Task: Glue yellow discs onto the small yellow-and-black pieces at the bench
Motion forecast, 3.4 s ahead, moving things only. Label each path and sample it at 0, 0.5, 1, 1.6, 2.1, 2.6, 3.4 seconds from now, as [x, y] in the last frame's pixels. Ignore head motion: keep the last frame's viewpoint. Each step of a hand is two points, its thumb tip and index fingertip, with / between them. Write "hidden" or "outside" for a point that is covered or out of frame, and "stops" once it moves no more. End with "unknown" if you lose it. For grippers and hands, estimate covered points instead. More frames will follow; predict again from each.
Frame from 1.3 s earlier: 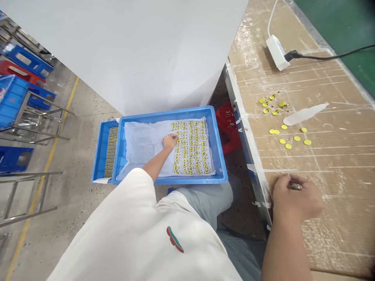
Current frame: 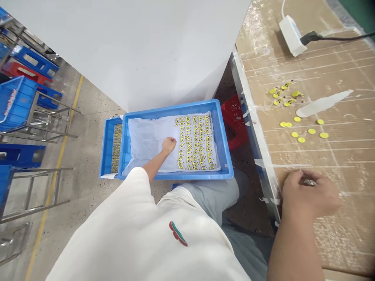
left hand: [178, 141]/[175, 140] [180, 160]/[177, 159] [181, 160]/[178, 158] stops

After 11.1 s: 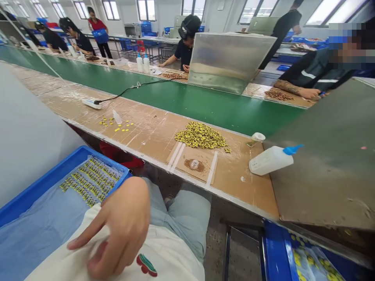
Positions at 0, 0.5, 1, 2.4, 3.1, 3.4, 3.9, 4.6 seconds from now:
yellow disc: hidden hidden hidden [209, 182] [198, 182] [199, 185] [200, 185] [177, 155]
handful of yellow discs: hidden hidden hidden [191, 183] [190, 185] [190, 187] [189, 189] [171, 162]

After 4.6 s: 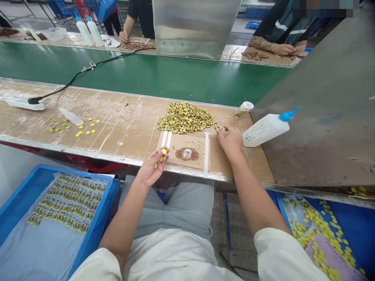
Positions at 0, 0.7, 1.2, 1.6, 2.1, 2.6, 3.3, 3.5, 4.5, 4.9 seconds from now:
yellow disc: [164, 151] [159, 137] [158, 138] [156, 140] [161, 143] [161, 144] [162, 143] [163, 144] [178, 160] [179, 161]
small yellow-and-black piece: hidden [213, 125] [205, 138] [203, 140] [190, 150] [188, 152] [188, 151] [188, 151] [181, 159] [182, 160]
handful of yellow discs: [158, 162] hidden hidden hidden hidden [161, 153] [157, 152] [156, 152] [168, 167] [169, 168]
left hand: [163, 152]/[165, 148] [159, 140]/[159, 135] [159, 141]/[158, 136] [156, 142]/[155, 137] [161, 144]/[162, 140] [161, 144]/[161, 139] [163, 145]/[162, 141] [163, 146]/[162, 140] [180, 161]/[183, 156] [181, 162]/[183, 156]
right hand: [218, 131]/[223, 127] [215, 130]/[213, 126] [207, 142]/[206, 139] [206, 143]/[205, 140] [194, 152]/[195, 149] [191, 153]/[192, 151] [192, 153]/[192, 150] [193, 153]/[193, 150] [188, 158]/[191, 154] [188, 160]/[191, 155]

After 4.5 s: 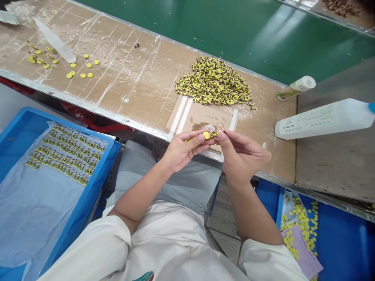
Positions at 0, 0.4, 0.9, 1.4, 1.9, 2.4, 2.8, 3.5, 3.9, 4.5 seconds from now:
yellow disc: [206, 135] [207, 136] [206, 135] [198, 133] [168, 130] [133, 126] [126, 118] [145, 93] stops
small yellow-and-black piece: [214, 134] [213, 136] [209, 137] [199, 135] [168, 131] [131, 126] [123, 117] [144, 91] stops
handful of yellow discs: [186, 141] [187, 142] hidden hidden hidden hidden hidden [114, 133] [115, 134] [123, 144]
left hand: [206, 136]/[210, 131] [207, 138]/[210, 131] [206, 138]/[207, 132] [198, 135]/[199, 129] [166, 134]/[169, 126] [128, 128]/[135, 123] [120, 121]/[126, 116] [105, 119]/[118, 112] [106, 119]/[119, 112] [123, 124]/[132, 120]
right hand: [220, 135]/[227, 130] [218, 138]/[226, 132] [215, 140]/[221, 134] [204, 137]/[208, 130] [173, 129]/[179, 124] [137, 124]/[143, 119] [126, 117]/[133, 111] [144, 90]/[147, 88] [131, 106]/[135, 100] [131, 127]/[138, 119]

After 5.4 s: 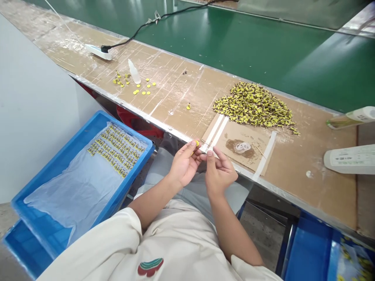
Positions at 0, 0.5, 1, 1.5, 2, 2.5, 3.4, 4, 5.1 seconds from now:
yellow disc: [197, 144] [210, 154] [220, 169] [225, 170] [211, 150] [208, 149] [210, 149] [213, 138] [224, 128]
handful of yellow discs: [188, 160] [199, 169] [205, 178] [208, 171] [203, 158] [202, 159] [203, 162] [206, 150] [215, 139]
small yellow-and-black piece: hidden hidden hidden hidden hidden hidden hidden [276, 129] [251, 144]
left hand: [197, 143]/[198, 141] [208, 151]/[211, 150] [219, 164]/[227, 163] [225, 171]/[228, 163] [210, 152]/[212, 146] [209, 150]/[208, 144] [209, 153]/[211, 145] [214, 139]/[214, 134] [222, 128]/[227, 126]
right hand: [208, 153]/[216, 145] [210, 164]/[214, 157] [227, 179]/[224, 174] [225, 178]/[230, 173] [273, 134]/[279, 126] [268, 124]/[272, 118] [274, 125]/[275, 121] [281, 127]/[281, 123] [253, 147]/[254, 144]

